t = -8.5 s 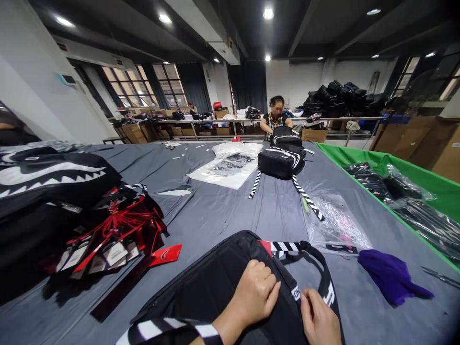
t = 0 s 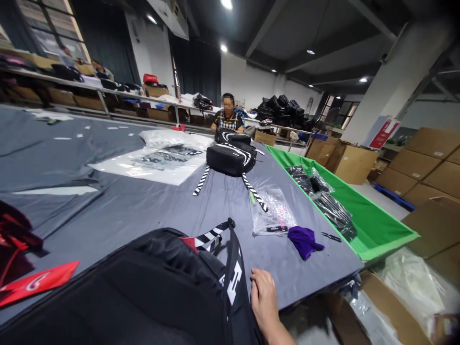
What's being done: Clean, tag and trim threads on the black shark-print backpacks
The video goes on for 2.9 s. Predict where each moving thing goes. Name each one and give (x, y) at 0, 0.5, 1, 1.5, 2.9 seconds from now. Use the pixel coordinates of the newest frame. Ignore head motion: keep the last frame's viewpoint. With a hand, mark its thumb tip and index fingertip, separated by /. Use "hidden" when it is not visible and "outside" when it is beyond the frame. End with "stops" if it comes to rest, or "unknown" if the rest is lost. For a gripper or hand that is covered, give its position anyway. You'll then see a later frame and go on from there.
right hand: (257, 285)/(250, 280) (257, 285)/(250, 282) (258, 285)/(250, 282) (258, 283)/(250, 277) (253, 208)/(252, 202)

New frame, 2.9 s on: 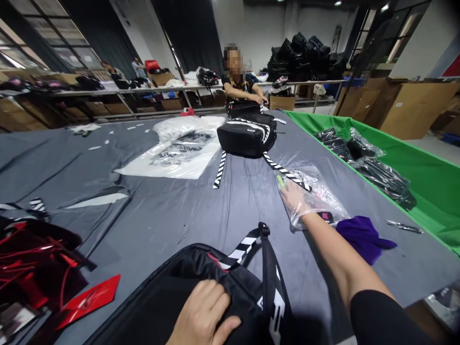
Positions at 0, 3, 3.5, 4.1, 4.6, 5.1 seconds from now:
black backpack with striped straps: (190, 305) (209, 337) outside outside outside outside
green marker pen: (281, 182) hidden hidden hidden outside hidden
left hand: (237, 316)/(228, 317) outside outside outside unknown

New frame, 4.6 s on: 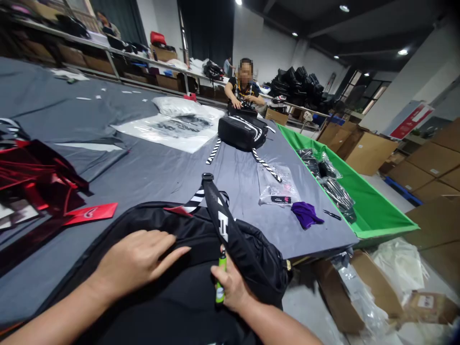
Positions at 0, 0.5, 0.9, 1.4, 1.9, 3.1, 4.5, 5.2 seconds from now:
black backpack with striped straps: (176, 283) (162, 283) (165, 288) (199, 249) (191, 266) (185, 270) (197, 254) (193, 262)
green marker pen: (221, 276) (212, 259) (219, 245) (219, 241) (218, 206) (219, 207) hidden hidden
right hand: (210, 288)/(206, 272) (191, 261)/(182, 252) (209, 246)/(201, 240) (207, 240)/(204, 232) (205, 236)/(213, 198) (212, 224)/(213, 198) (197, 313)/(176, 319) (187, 321)/(176, 327)

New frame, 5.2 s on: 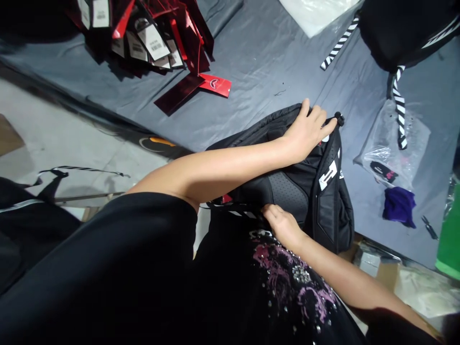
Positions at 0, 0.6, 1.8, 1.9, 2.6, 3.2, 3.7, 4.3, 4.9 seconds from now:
green marker pen: hidden (261, 213) (378, 175) (360, 173) (324, 163) (329, 167) (326, 169) (322, 169) (372, 175)
left hand: (313, 150)/(338, 120) (312, 152)/(339, 119) (310, 157)/(341, 120) (311, 157)/(342, 119) (308, 155)/(340, 119) (305, 149)/(330, 111) (309, 139)/(328, 111) (309, 139)/(328, 111) (304, 148)/(337, 112)
right hand: (268, 217)/(259, 213) (263, 220)/(264, 217) (385, 178)/(367, 165) (376, 167)/(350, 162) (322, 160)/(319, 159) (326, 168)/(319, 161) (319, 168)/(310, 161) (316, 167)/(309, 163) (373, 171)/(375, 164)

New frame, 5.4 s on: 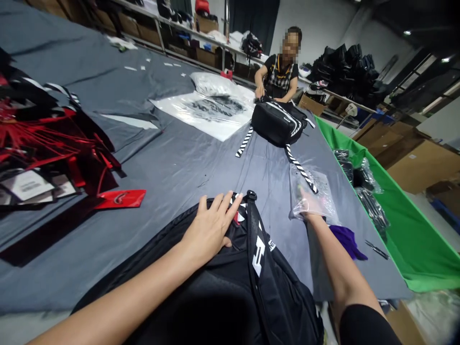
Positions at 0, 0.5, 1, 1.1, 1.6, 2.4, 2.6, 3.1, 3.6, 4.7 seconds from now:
black backpack with striped straps: (208, 283) (210, 284) (213, 290) (213, 291) (206, 313) (202, 301) (198, 302) (202, 298) (204, 296) (215, 285)
green marker pen: (296, 200) (293, 182) stops
purple cloth: (347, 241) (340, 239) (362, 256) (348, 265) (321, 259) (261, 231) (291, 215) (250, 225) (255, 220) (254, 228)
left hand: (228, 235)/(241, 197) (228, 231)/(240, 197) (230, 233)/(241, 201) (229, 233)/(241, 201) (232, 237)/(240, 202) (229, 234)/(235, 199) (227, 228)/(235, 199) (226, 216)/(235, 200) (225, 219)/(235, 200) (221, 221)/(235, 203)
right hand: (298, 200)/(301, 192) (336, 242)/(339, 239) (398, 274)/(390, 273) (388, 279)/(382, 279) (339, 268)/(333, 262) (254, 242)/(253, 244) (294, 208)/(291, 204) (230, 261)/(226, 250) (216, 272)/(227, 253) (218, 269)/(229, 255)

